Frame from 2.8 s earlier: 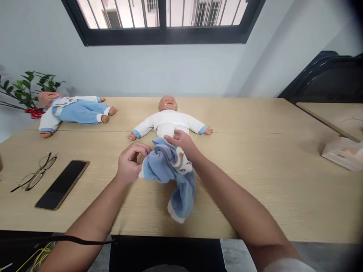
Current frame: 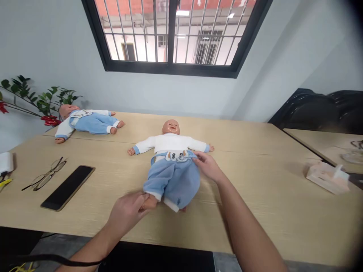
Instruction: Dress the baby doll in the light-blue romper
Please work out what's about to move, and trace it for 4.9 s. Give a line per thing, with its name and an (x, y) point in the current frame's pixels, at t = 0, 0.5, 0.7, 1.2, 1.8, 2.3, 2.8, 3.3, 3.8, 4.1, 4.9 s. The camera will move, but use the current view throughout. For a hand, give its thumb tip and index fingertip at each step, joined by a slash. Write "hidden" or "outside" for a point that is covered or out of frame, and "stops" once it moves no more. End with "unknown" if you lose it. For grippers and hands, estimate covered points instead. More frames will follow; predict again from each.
light-blue romper: (173, 178) (177, 189) (176, 189) (174, 189) (173, 185) (170, 183) (172, 182) (172, 177) (177, 196) (177, 199) (181, 185)
left hand: (148, 202)/(147, 198) (149, 223)/(150, 213) (146, 227)/(147, 214) (180, 173)/(181, 169) (177, 179)/(178, 164) (172, 183)/(176, 167) (172, 172)/(177, 169) (175, 170)/(176, 168) (174, 197)/(180, 200) (178, 196)/(185, 192) (180, 189)/(183, 178)
right hand: (191, 158)/(189, 155) (184, 165)/(184, 166) (184, 165)/(183, 162) (184, 165)/(185, 165) (183, 161)/(178, 162) (180, 170)/(178, 170) (177, 180)/(173, 177) (192, 165)/(195, 180) (196, 156)/(190, 161) (189, 163)/(186, 149) (181, 164)/(183, 155)

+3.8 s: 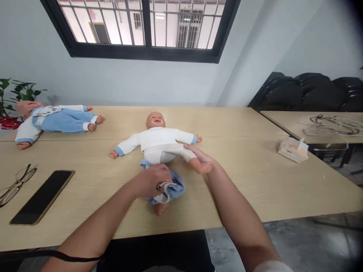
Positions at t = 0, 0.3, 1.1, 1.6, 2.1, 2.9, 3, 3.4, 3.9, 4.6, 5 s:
baby doll in white shirt: (159, 147) (159, 147) (159, 144) (158, 141) (160, 141) (167, 146) (166, 146) (162, 146) (162, 150) (165, 157) (165, 159)
light-blue romper: (167, 185) (168, 188) (170, 174) (166, 168) (169, 166) (172, 160) (172, 160) (171, 164) (169, 166) (169, 165) (169, 172)
left hand: (164, 186)/(171, 188) (168, 185)/(175, 180) (170, 178)/(171, 167) (161, 167)/(159, 152) (166, 165)/(161, 159) (181, 189)/(185, 179) (186, 189)/(189, 180) (162, 164)/(162, 163) (155, 172)/(151, 172) (148, 162)/(148, 163) (148, 167)/(141, 161)
right hand: (183, 143)/(178, 149) (177, 152)/(173, 138) (168, 154)/(171, 144) (170, 148)/(166, 145) (168, 150)/(168, 146) (183, 142)/(185, 141) (180, 148)/(181, 144) (177, 163)/(177, 146) (175, 199)/(176, 181) (184, 209)/(187, 205) (161, 233)/(166, 231)

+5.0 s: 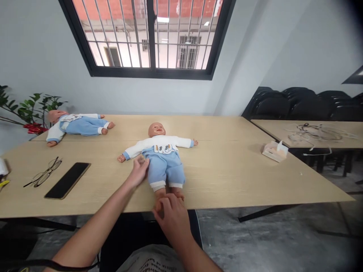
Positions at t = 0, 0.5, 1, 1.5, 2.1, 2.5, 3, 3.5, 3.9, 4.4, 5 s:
baby doll in white shirt: (162, 151) (159, 151) (157, 153) (155, 156) (153, 157) (154, 157) stops
light-blue romper: (165, 164) (159, 162) (155, 166) (151, 170) (151, 168) (152, 167) (156, 166) (157, 167) (153, 162) (152, 160) (147, 158)
left hand: (149, 160)/(144, 156) (145, 183)/(139, 172) (160, 203)/(166, 198) (137, 201)/(137, 192) (126, 213)/(126, 205) (168, 217)/(166, 213) (172, 201)/(174, 189) (139, 154)/(143, 151) (138, 154)/(140, 151) (137, 153)/(137, 149) (141, 152)/(142, 152)
right hand: (157, 207)/(161, 204) (175, 172)/(174, 172) unknown

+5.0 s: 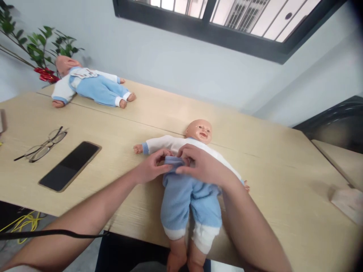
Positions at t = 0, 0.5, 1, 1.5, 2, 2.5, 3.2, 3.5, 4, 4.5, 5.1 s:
light-blue romper: (190, 193) (190, 191) (188, 188) (185, 197) (183, 198) (181, 193) (183, 182) (178, 187) (175, 190) (177, 191) (184, 203)
left hand: (173, 164)/(171, 160) (172, 168)/(170, 163) (166, 162)/(165, 157) (165, 153)/(162, 149) (163, 152)/(162, 148) (166, 159)/(162, 144) (146, 142)/(153, 140) (147, 141)/(152, 140) (149, 151)/(150, 144) (150, 155)/(148, 151) (204, 181)/(209, 174)
right hand: (178, 161)/(186, 163) (154, 149)/(145, 140) (187, 144)/(170, 141) (168, 157)/(166, 162) (166, 149)/(174, 153) (166, 144)/(171, 148) (192, 134)/(197, 135) (193, 139)/(197, 151) (209, 184)/(212, 186) (209, 187)/(210, 186) (217, 188)/(217, 188)

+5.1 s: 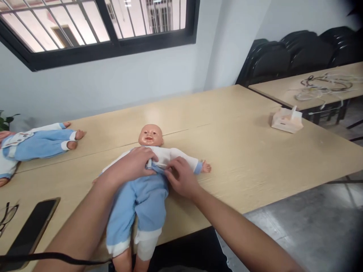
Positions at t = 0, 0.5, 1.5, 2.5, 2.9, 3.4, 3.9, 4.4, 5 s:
light-blue romper: (140, 199) (142, 196) (139, 200) (139, 202) (138, 200) (138, 201) (139, 199) (137, 198) (134, 206)
left hand: (155, 170)/(158, 162) (153, 165)/(149, 161) (144, 171)/(143, 165) (158, 168)/(159, 162) (146, 162)/(154, 161) (148, 159)/(150, 162) (150, 157)/(155, 153) (146, 152)/(146, 151) (154, 177)/(155, 160)
right hand: (167, 170)/(167, 169) (166, 170)/(165, 176) (164, 172)/(164, 171) (168, 172)/(164, 170) (161, 175)/(163, 180) (172, 175)/(172, 173) (196, 165)/(201, 149) (160, 166)/(148, 158) (160, 153)/(159, 158)

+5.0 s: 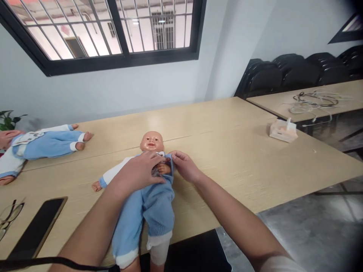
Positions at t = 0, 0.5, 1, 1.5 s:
baby doll in white shirt: (150, 181) (155, 183) (158, 183) (164, 183)
light-blue romper: (146, 204) (152, 208) (155, 204) (158, 207)
left hand: (164, 178)/(165, 161) (173, 167)/(172, 162) (173, 167)/(176, 163) (173, 183)/(178, 180)
right hand: (171, 155)/(169, 160) (174, 152)/(176, 160) (178, 151)/(180, 159) (175, 152)/(177, 156)

